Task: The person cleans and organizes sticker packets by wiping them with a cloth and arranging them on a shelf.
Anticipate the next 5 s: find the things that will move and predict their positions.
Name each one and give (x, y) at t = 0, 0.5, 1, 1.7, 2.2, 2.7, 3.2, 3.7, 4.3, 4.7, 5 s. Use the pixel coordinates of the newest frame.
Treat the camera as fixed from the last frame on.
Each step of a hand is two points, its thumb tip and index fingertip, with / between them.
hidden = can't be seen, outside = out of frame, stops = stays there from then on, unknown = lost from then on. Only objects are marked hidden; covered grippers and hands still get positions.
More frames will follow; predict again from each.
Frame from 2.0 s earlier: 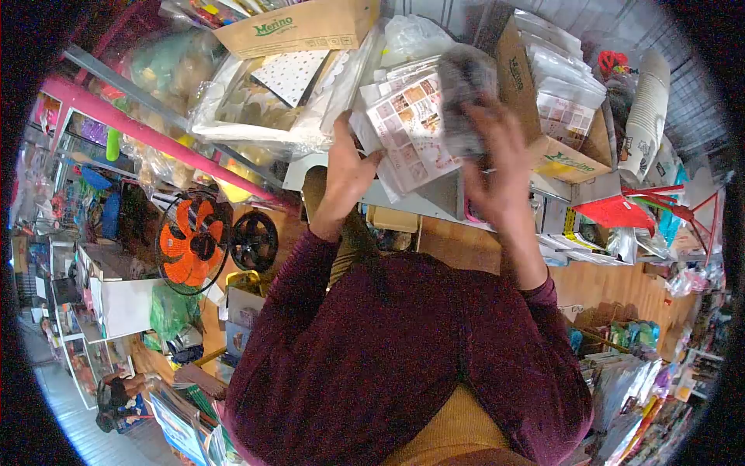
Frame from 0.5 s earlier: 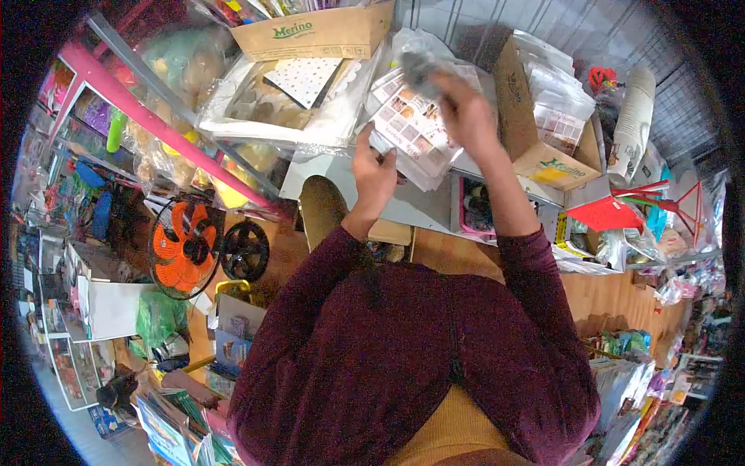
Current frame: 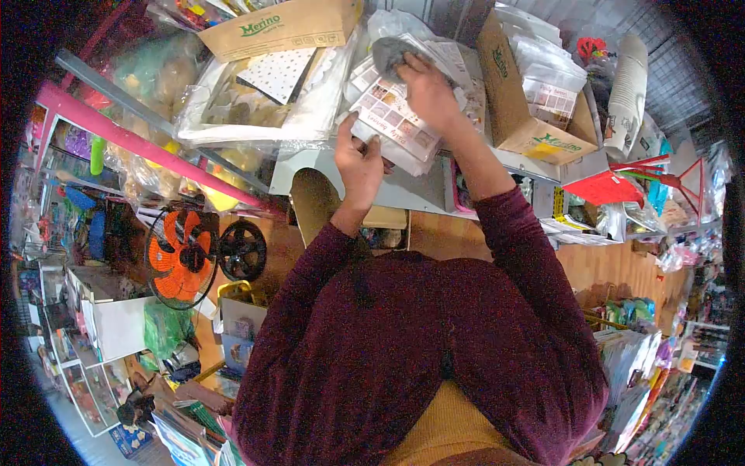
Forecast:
grey cleaning cloth: (398, 58) (413, 51) (438, 35) (477, 62) (484, 86) (434, 101) (460, 118) (485, 64) (418, 61) (411, 116) (443, 116)
party banner packet with gold leaf shape: (399, 114) (399, 105) (412, 99) (416, 86) (420, 79) (370, 37) (403, 85) (407, 94) (400, 103) (410, 95) (397, 78)
left hand: (379, 140)/(360, 115) (397, 168)/(408, 135) (396, 153)/(416, 128) (415, 129)/(419, 121) (432, 113)/(409, 110) (355, 31)/(366, 29) (342, 80)/(346, 73) (390, 119)/(375, 96) (389, 124)/(376, 99) (387, 125)/(379, 96) (382, 106)/(359, 75)
right hand: (411, 80)/(399, 64) (433, 72)/(431, 55) (454, 61)/(457, 50) (494, 96)/(500, 81) (505, 118)/(511, 105) (453, 130)/(458, 117) (472, 122)/(473, 112) (476, 116)/(491, 88) (413, 92)/(409, 65) (427, 155)/(411, 133) (446, 156)/(438, 130)

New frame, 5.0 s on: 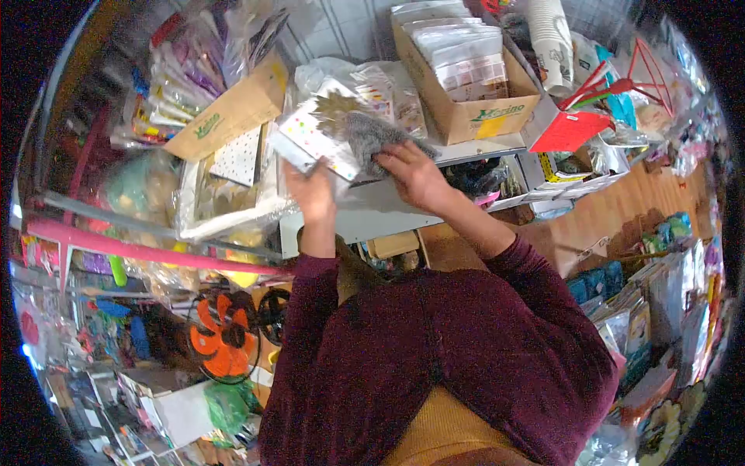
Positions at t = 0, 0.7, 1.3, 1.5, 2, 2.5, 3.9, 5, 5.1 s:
party banner packet with gold leaf shape: (326, 128) (478, 46) (475, 82) stops
left hand: (324, 157)/(295, 140) (453, 9)/outside (427, 30)/(427, 1) (302, 105)/(292, 96) (326, 153)/(311, 140) (324, 157)/(315, 152) (325, 142)/(307, 131) (314, 135)/(300, 134) (326, 145)/(313, 139)

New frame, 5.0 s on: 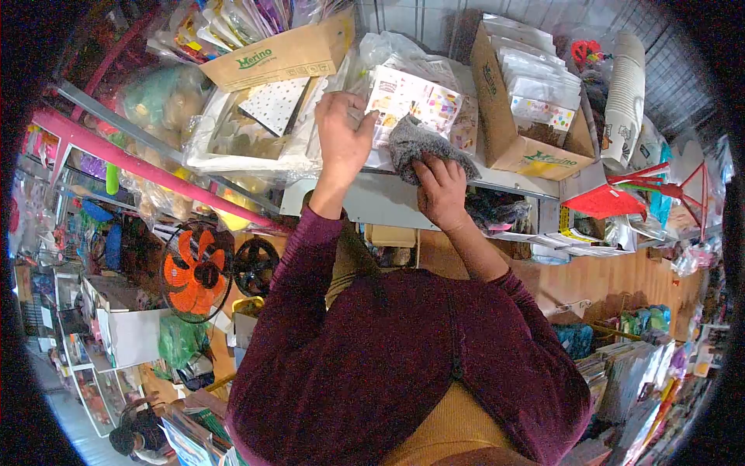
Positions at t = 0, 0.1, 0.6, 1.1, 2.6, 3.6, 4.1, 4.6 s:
grey cleaning cloth: (419, 148) (420, 148) (413, 114) (422, 87) (393, 135) (450, 129) (409, 135) (416, 133)
party banner packet with gold leaf shape: (413, 107) (414, 108) (400, 122) (398, 125) (405, 129) (420, 121) (451, 16) (593, 100)
left hand: (369, 109)/(355, 103) (377, 124)/(366, 113) (370, 134)/(369, 123) (374, 141)/(376, 131) (396, 182)/(402, 170) (386, 152)/(394, 144) (361, 23)/(361, 8) (614, 68)/(617, 72)
right hand: (424, 182)/(417, 163) (424, 182)/(417, 164) (430, 160)/(426, 130) (416, 122)/(413, 94) (411, 165)/(391, 143) (482, 177)/(473, 148) (426, 167)/(421, 152) (428, 168)/(425, 156)

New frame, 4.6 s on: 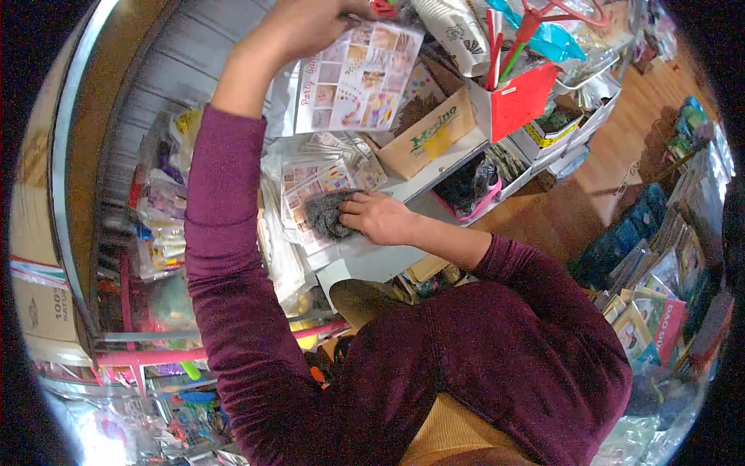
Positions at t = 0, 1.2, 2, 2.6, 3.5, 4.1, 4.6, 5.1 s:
grey cleaning cloth: (329, 213) (338, 211) (327, 211) (325, 210) (308, 231) (302, 174) (296, 190) (282, 205)
party banner packet with gold leaf shape: (355, 79) (400, 95) (395, 108) stops
party banner packet with silver leaf shape: (314, 192) (314, 192) (314, 192) (317, 214) (318, 210) (315, 217) stops
left hand: (347, 22)/(362, 14) (377, 94)/(369, 56) (295, 248)/(280, 238) (318, 249)/(300, 245) (320, 261)/(302, 249) (321, 254)/(306, 251) stops
right hand: (360, 228)/(351, 222) (359, 228)/(349, 220) (361, 224)/(344, 218) (361, 216)/(341, 211) (334, 253)/(309, 245) (317, 190)/(299, 175) (320, 200)/(299, 192) (313, 211)/(288, 206)

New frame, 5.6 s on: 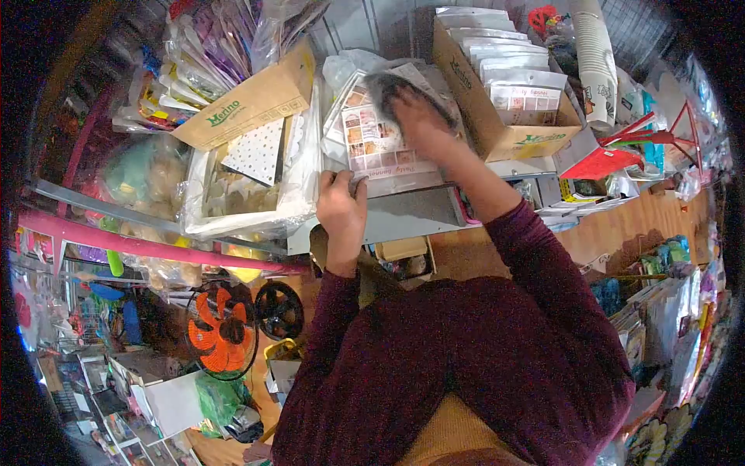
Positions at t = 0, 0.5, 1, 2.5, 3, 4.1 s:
grey cleaning cloth: (396, 96) (431, 125) (425, 126) (427, 133) (420, 130) (421, 133)
left hand: (362, 183)/(350, 175) (363, 180)/(350, 175) (363, 183)/(349, 172) (399, 279)/(393, 269) (376, 266)/(371, 260) (386, 282)/(382, 277)
right hand: (399, 119)/(388, 98) (450, 151)/(445, 129) (440, 157)/(437, 135) stops

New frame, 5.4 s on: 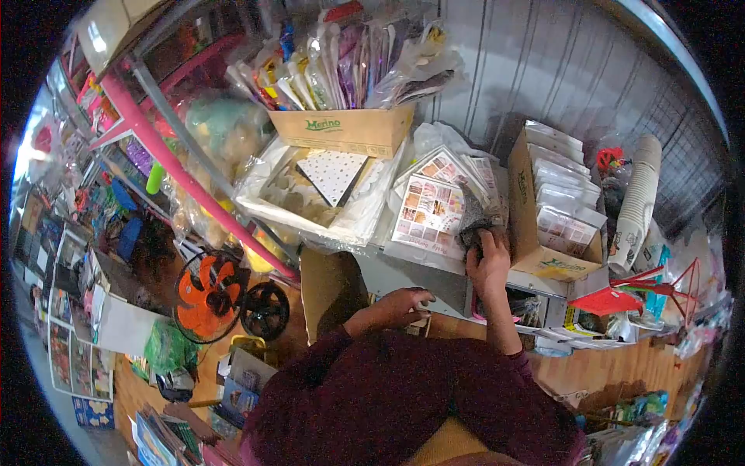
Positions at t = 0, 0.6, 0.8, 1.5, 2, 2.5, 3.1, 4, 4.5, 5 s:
grey cleaning cloth: (477, 221) (477, 219) (477, 222) (496, 221) (471, 198) (456, 186) (460, 177) (430, 209) (415, 225) (418, 224)
party banner packet with silver leaf shape: (431, 219) (435, 218) (436, 217) (433, 189) (430, 206) (433, 209) (416, 205) (383, 168) (585, 178) (561, 216)
party banner packet with gold leaf shape: hidden hidden hidden (454, 204) (476, 204) (494, 204) stops
left hand: (426, 315)/(432, 301) (420, 268)/(428, 242) (422, 266)/(433, 242) (396, 212)/(393, 207) (405, 207)/(406, 196) (411, 219)/(420, 213) (386, 236)/(393, 226) (327, 205)/(322, 208) (588, 151)/(584, 148) (585, 187)/(584, 186)
right hand: (474, 250)/(481, 230) (480, 250)/(486, 232) (477, 253)/(484, 233) (496, 251)/(504, 234) (475, 233)/(485, 210) (454, 212)/(455, 187) (466, 206)/(466, 180) (418, 245)/(412, 224) (425, 256)/(424, 242) (426, 257)/(424, 239)

